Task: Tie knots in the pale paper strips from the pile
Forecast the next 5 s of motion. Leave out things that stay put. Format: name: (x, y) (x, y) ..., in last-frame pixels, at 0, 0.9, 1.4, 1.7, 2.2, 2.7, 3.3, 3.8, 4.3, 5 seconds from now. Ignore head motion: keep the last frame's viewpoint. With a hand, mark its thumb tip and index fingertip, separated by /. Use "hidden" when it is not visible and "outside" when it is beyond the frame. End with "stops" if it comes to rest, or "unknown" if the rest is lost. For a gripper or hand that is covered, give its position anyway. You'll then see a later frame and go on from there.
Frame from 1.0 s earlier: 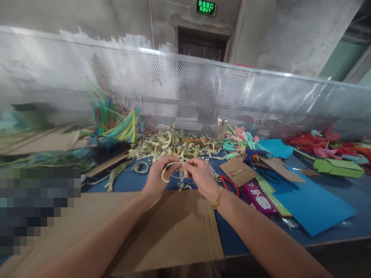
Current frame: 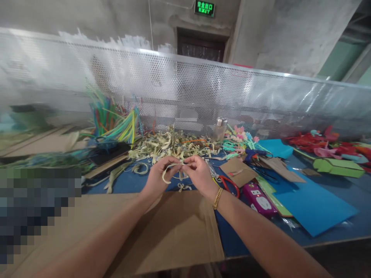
short curled pale paper strip: (184, 187) (186, 185) (187, 186) (186, 187) (184, 191) (182, 192) (171, 192) stops
left hand: (181, 167)/(180, 166) (181, 172)/(181, 172) (182, 173)/(183, 174) (183, 171)/(183, 173) (185, 170)/(184, 171) (181, 166)/(180, 167) (183, 169)/(180, 166) stops
right hand: (183, 168)/(185, 163) (182, 170)/(183, 170) (182, 172)/(185, 173) (183, 167)/(185, 170) (194, 156)/(196, 159) (197, 154)/(200, 151) (183, 168)/(184, 169) (187, 163)/(188, 167) (189, 163)/(189, 166) (182, 168)/(184, 169)

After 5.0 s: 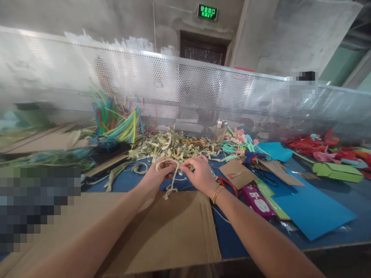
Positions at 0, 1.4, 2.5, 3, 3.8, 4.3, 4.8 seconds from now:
long pale paper strip: (176, 164) (179, 171) (180, 174) (180, 176) (183, 179) (172, 161) (179, 165)
left hand: (179, 165)/(176, 167) (182, 167)/(182, 170) (181, 170)/(180, 175) (183, 170)/(180, 180) (186, 178)/(180, 185) (173, 159)/(173, 164) (178, 164)/(176, 167)
right hand: (181, 168)/(183, 170) (181, 168)/(183, 170) (184, 169)/(185, 172) (181, 168)/(180, 170) (181, 167)/(183, 170) (188, 162)/(192, 154) (181, 168)/(182, 168)

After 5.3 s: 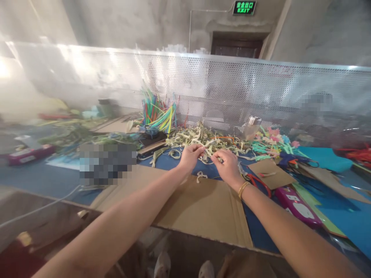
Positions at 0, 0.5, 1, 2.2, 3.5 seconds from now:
left hand: (208, 148)/(205, 152) (213, 155)/(211, 158) (213, 155)/(210, 154) (213, 154)/(214, 154) (214, 157)/(212, 158)
right hand: (212, 156)/(214, 162) (212, 158)/(212, 153) (214, 156)/(212, 154) (220, 151)/(220, 155) (215, 152)/(214, 153)

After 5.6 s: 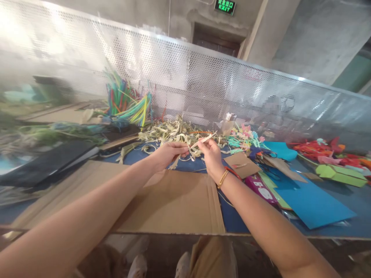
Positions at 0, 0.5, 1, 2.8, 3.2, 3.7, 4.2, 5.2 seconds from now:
long pale paper strip: (193, 146) (191, 150) (192, 152) (188, 147) (187, 145) (186, 149) stops
short curled pale paper strip: (173, 166) hidden hidden hidden (168, 183) stops
left hand: (191, 149)/(190, 150) (196, 157)/(193, 160) (193, 151)/(192, 153) unknown
right hand: (200, 141)/(200, 141) (191, 147)/(192, 149) (197, 141)/(200, 136) (193, 145)/(194, 152) (192, 146)/(194, 154) (193, 147)/(194, 152) (192, 147)/(194, 154) (190, 149)/(192, 154)

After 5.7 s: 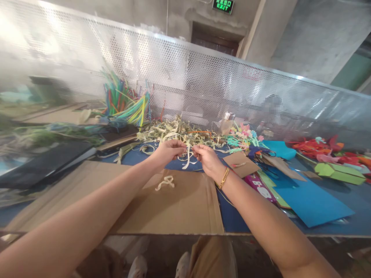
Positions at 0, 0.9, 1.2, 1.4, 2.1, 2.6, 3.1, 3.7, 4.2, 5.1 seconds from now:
long pale paper strip: (187, 149) (188, 145) (188, 148) (188, 148) (186, 147) (185, 145) (181, 150) (186, 152) (189, 151) (157, 114)
short curled pale paper strip: (166, 182) (166, 182) (166, 182) (166, 182) (166, 182) (166, 182) (166, 182) (166, 182) (166, 182) (158, 188)
left hand: (189, 150)/(186, 149) (188, 147)/(185, 149) (187, 148)/(187, 146) (190, 150)/(188, 148) (189, 148)/(189, 149) (188, 149)/(186, 151) (188, 155)/(189, 156) (192, 153)/(188, 158) (191, 153)/(186, 158) (157, 114)/(159, 117)
right hand: (192, 146)/(195, 152) (191, 146)/(194, 153) (193, 145)/(194, 150) (192, 146)/(193, 151) (191, 148)/(191, 151) (191, 149)/(192, 152) (187, 149)/(190, 152) (194, 143)/(194, 147) (213, 134)/(209, 137) (162, 189)/(155, 185)

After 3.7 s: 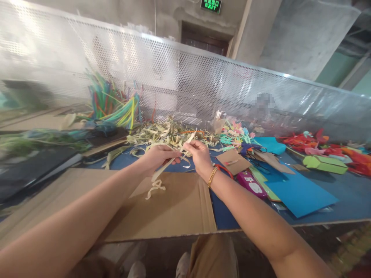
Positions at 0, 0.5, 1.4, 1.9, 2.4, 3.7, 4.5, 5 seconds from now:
long pale paper strip: (177, 153) (180, 152) (146, 116) (137, 96) (163, 110) (169, 132) stops
short curled pale paper strip: (156, 188) (156, 188) (148, 192) hidden hidden hidden hidden hidden
left hand: (183, 153)/(179, 159) (182, 154)/(178, 159) (145, 116)/(147, 119) (133, 96)/(135, 90) (153, 103)/(166, 111) (171, 138)/(173, 139) (171, 138)/(170, 141) (174, 143)/(171, 142)
right hand: (185, 144)/(185, 148) (204, 134)/(201, 136) (153, 192)/(146, 188) (140, 224)/(146, 224) (177, 149)/(177, 155) (168, 148)/(171, 152) (170, 146)/(169, 149) (174, 142)/(173, 145)

